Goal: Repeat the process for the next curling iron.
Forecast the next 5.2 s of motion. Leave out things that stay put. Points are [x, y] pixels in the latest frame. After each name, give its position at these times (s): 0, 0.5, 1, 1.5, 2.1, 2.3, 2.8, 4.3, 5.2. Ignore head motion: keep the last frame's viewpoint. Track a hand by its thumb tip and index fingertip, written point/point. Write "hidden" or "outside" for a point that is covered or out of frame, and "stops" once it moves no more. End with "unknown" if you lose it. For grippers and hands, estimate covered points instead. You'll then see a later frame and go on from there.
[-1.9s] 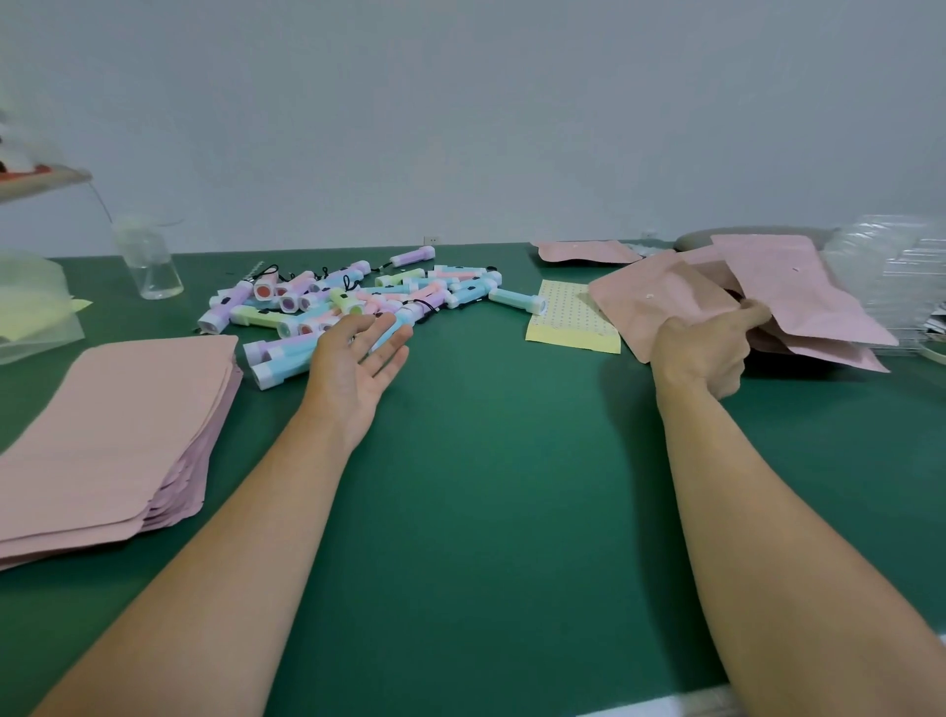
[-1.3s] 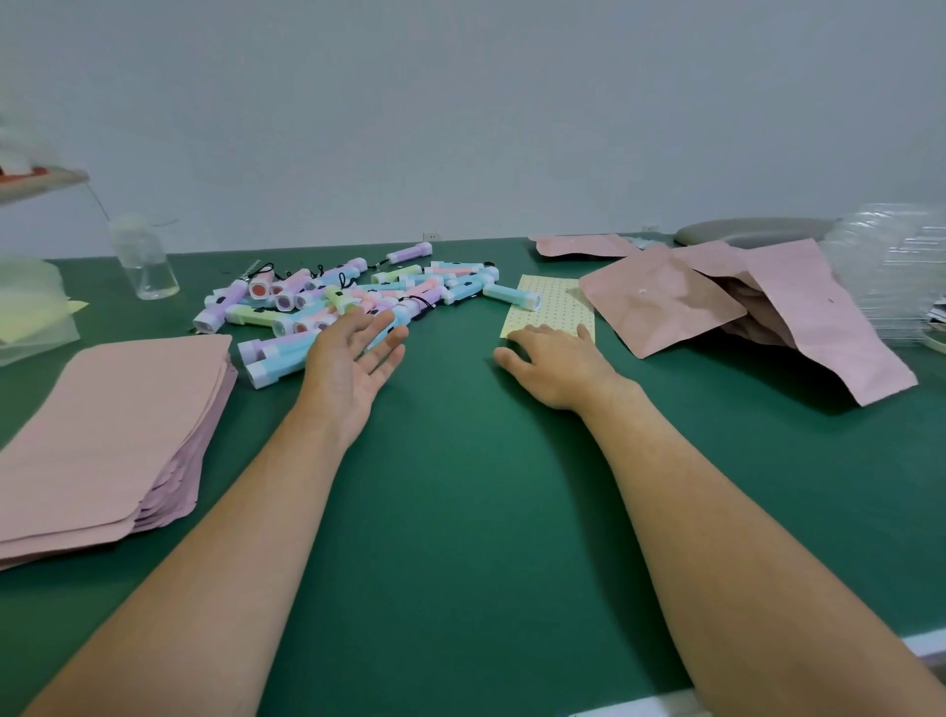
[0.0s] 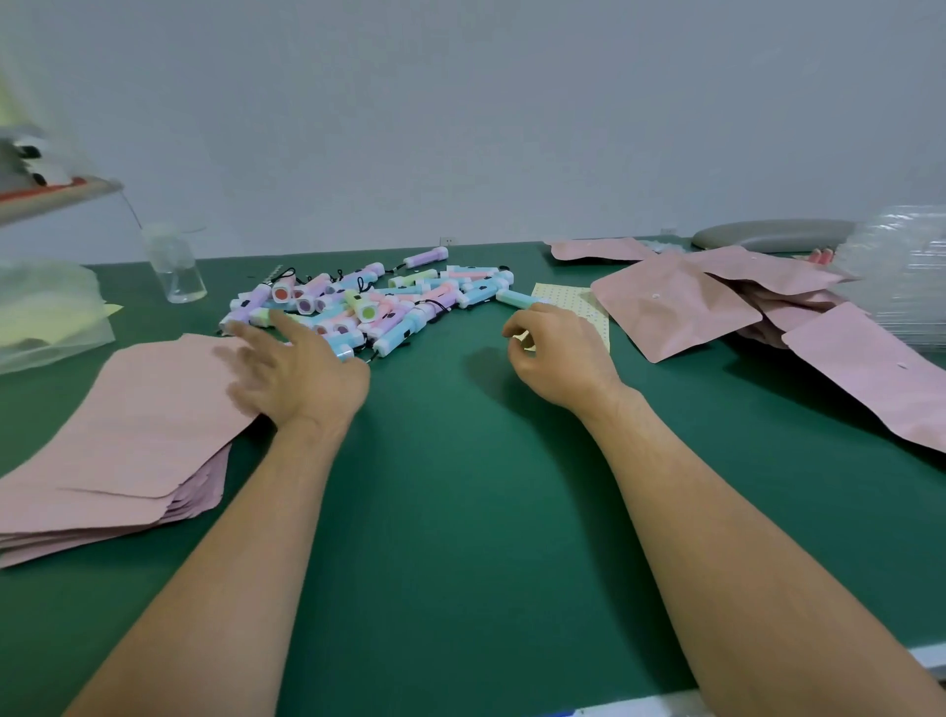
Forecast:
pink zip pouch: [155, 411] [178, 400] [368, 317] [418, 341] [520, 292] [507, 296] [435, 235] [441, 295] [450, 301]
left hand: [350, 371]/[269, 316] [324, 392]/[285, 331] [387, 337]/[431, 267] [500, 376]/[470, 287] [451, 332]/[467, 341] [457, 337]/[462, 345] [424, 312]/[431, 315] [455, 335]/[448, 323] [453, 347]/[459, 339]
right hand: [519, 339]/[509, 334] [523, 329]/[510, 326] [509, 276]/[476, 325] [504, 323]/[485, 334] [580, 296]/[589, 304] [581, 297]/[584, 305] [452, 302]/[456, 301] [467, 334]/[449, 353] [468, 345]/[475, 371]

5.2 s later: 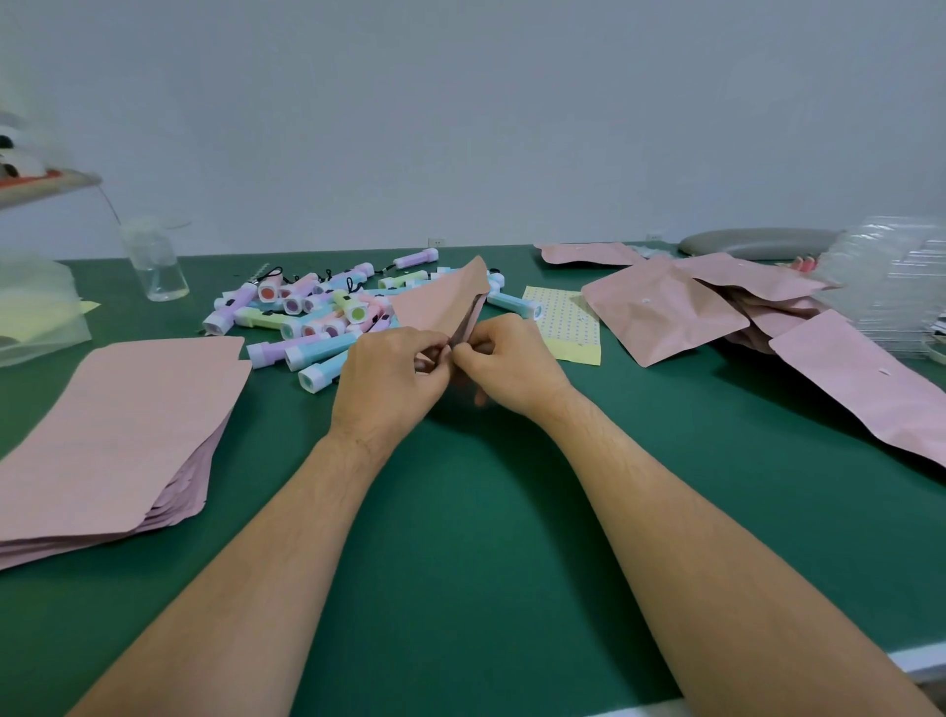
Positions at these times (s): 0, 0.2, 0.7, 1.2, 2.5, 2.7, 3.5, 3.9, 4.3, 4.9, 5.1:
pink zip pouch: [443, 303] [443, 302] [443, 303] [445, 307] [480, 309] [470, 311] [472, 312] [462, 319] [454, 280] [420, 290] [408, 279]
left hand: [445, 349]/[452, 341] [443, 354]/[451, 339] [443, 352]/[450, 335] [443, 343]/[453, 333] [434, 334]/[449, 352] [443, 346]/[455, 347] [431, 331]/[436, 348] [451, 350]/[439, 373] [446, 340]/[442, 341] [396, 346]/[387, 285] [381, 343]/[380, 269]
right hand: [460, 347]/[467, 374] [458, 351]/[458, 374] [458, 352]/[456, 375] [459, 332]/[460, 366] [449, 331]/[470, 370] [458, 326]/[461, 364] [447, 335]/[461, 374] [464, 347]/[490, 371] [464, 320]/[477, 365] [460, 323]/[474, 350] [480, 328]/[484, 349]

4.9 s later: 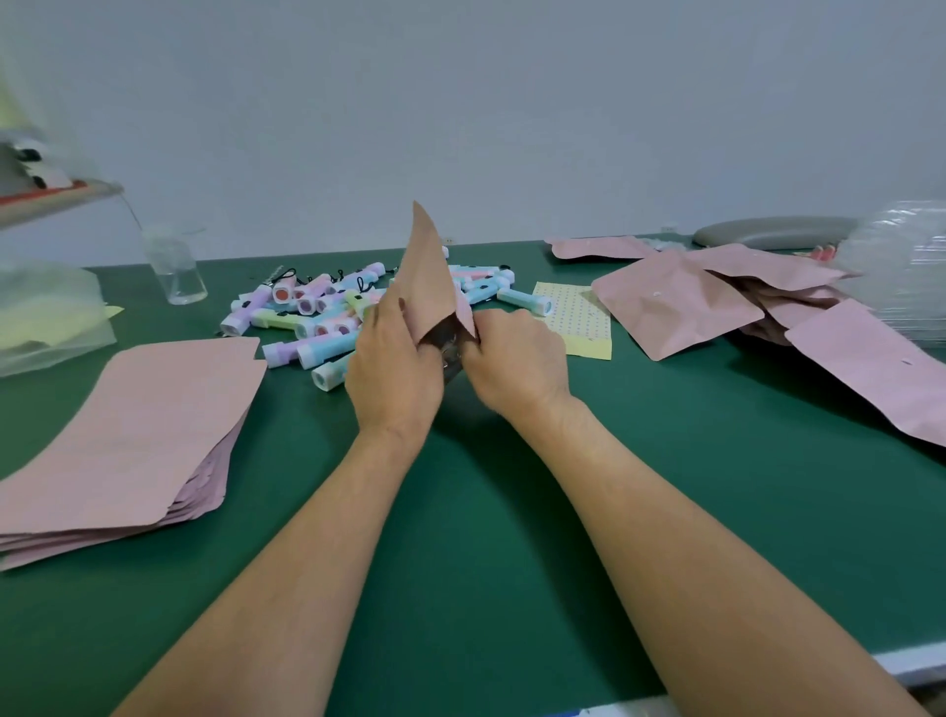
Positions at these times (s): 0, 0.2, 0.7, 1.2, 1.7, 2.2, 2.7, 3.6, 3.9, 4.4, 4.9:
pink zip pouch: [429, 288] [416, 277] [429, 283] [429, 267] [424, 270] [425, 295] [450, 320] [432, 308] stops
light blue mini curling iron with black cord: [525, 300] [525, 300] [525, 300] [525, 300] [525, 300] [525, 300] [525, 300] [559, 275] [510, 288] [518, 288] [504, 288]
left hand: [406, 343]/[396, 283] [391, 341]/[388, 268] [410, 343]/[417, 302] [429, 337]/[436, 343] [410, 344]/[426, 339] [406, 352]/[413, 302] [422, 353]/[438, 314] [400, 330]/[406, 295] [418, 317]/[427, 315] [445, 321]/[436, 300] [432, 320]/[422, 297]
right hand: [469, 319]/[483, 346] [488, 324]/[493, 345] [466, 340]/[474, 362] [471, 339]/[483, 359] [455, 316]/[478, 350] [456, 346]/[498, 348] [519, 303]/[525, 271] [538, 294]/[589, 263] [490, 310]/[584, 229] [516, 301]/[531, 280] [492, 298]/[598, 237]

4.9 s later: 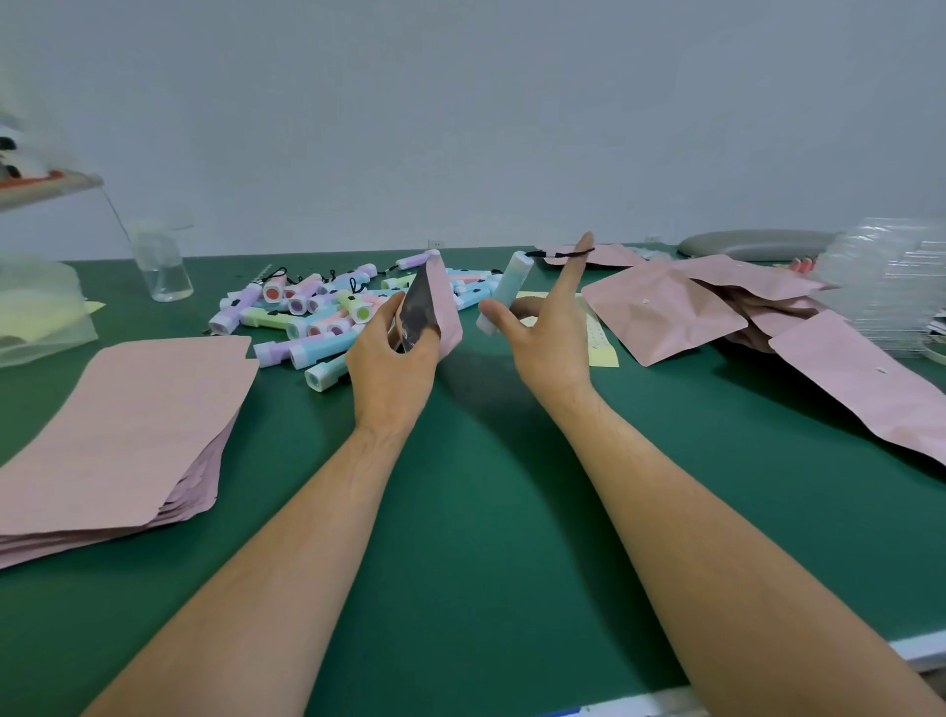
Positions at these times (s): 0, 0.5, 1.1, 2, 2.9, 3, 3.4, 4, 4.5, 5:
pink zip pouch: [432, 305] [434, 308] [452, 312] [433, 309] [451, 328] [448, 329] [451, 328] [455, 329] [452, 329] [465, 333]
light blue mini curling iron with black cord: [506, 291] [521, 286] [516, 287] [445, 320] [450, 371] [449, 372] [451, 377] hidden hidden hidden
left hand: [429, 322]/[418, 299] [433, 330]/[423, 303] [450, 342]/[430, 308] [429, 347]/[437, 346] [427, 342]/[438, 310] [427, 344]/[437, 313] [427, 353]/[437, 313] [418, 360]/[441, 316] [418, 347]/[427, 304] [427, 352]/[451, 305]
right hand: [488, 301]/[593, 244] [507, 285]/[505, 300] [499, 292]/[513, 286] [445, 329]/[469, 339] [468, 369]/[460, 370] [472, 360]/[459, 362] [460, 363]/[449, 374] [480, 369]/[449, 376] [475, 365]/[452, 371] [463, 394]/[456, 381]

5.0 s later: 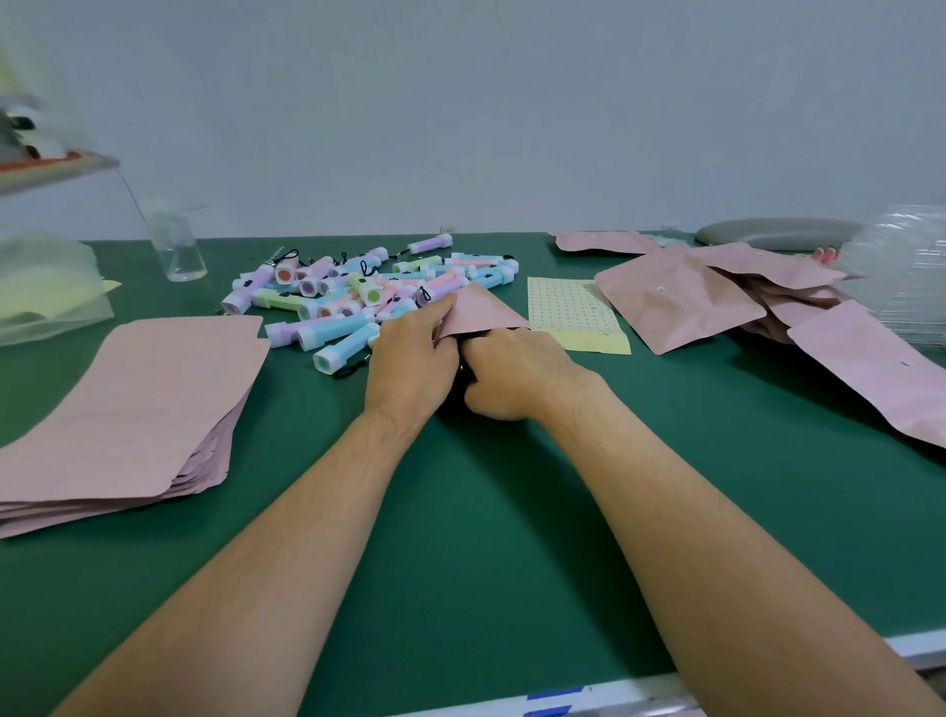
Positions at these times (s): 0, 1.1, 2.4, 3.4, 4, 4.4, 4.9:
pink zip pouch: [476, 316] [456, 312] [440, 313] [465, 311] [460, 309] [468, 315] [458, 307]
left hand: [438, 336]/[462, 288] [421, 328]/[431, 287] [381, 344]/[393, 353] [416, 339]/[422, 347] [406, 333]/[411, 345] [414, 344]/[407, 354] [405, 335]/[404, 342]
right hand: [473, 378]/[466, 365] [505, 304]/[498, 300] [491, 300]/[480, 304] [443, 334]/[491, 321] [448, 342]/[473, 327] [445, 355]/[462, 328] [465, 338]/[460, 352]

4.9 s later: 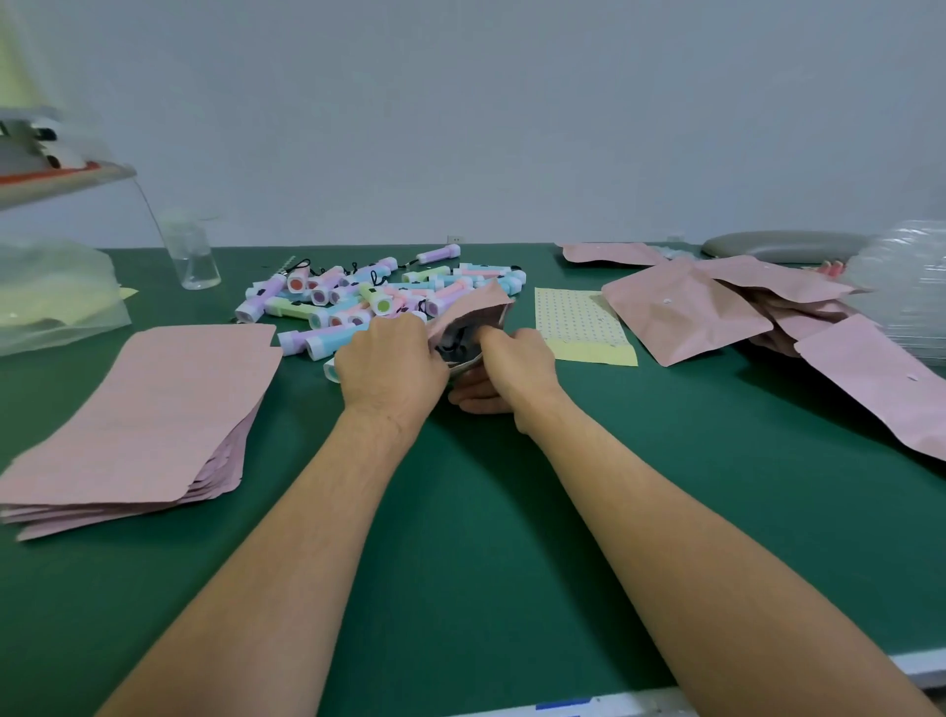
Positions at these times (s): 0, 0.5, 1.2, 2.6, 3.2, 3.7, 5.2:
pink zip pouch: [467, 318] [496, 319] [480, 322] [473, 327] [480, 327] [472, 313] [455, 368]
left hand: [414, 345]/[413, 352] [477, 340]/[499, 326] [455, 330]/[462, 318] [451, 334]/[446, 325] [460, 333]/[459, 325] [456, 311]/[453, 281] [441, 346]/[436, 354]
right hand: [474, 349]/[468, 362] [512, 342]/[478, 341] [499, 347]/[524, 278] [504, 334]/[507, 333] [489, 331]/[488, 333] [489, 308]/[487, 306] [661, 303]/[650, 293]

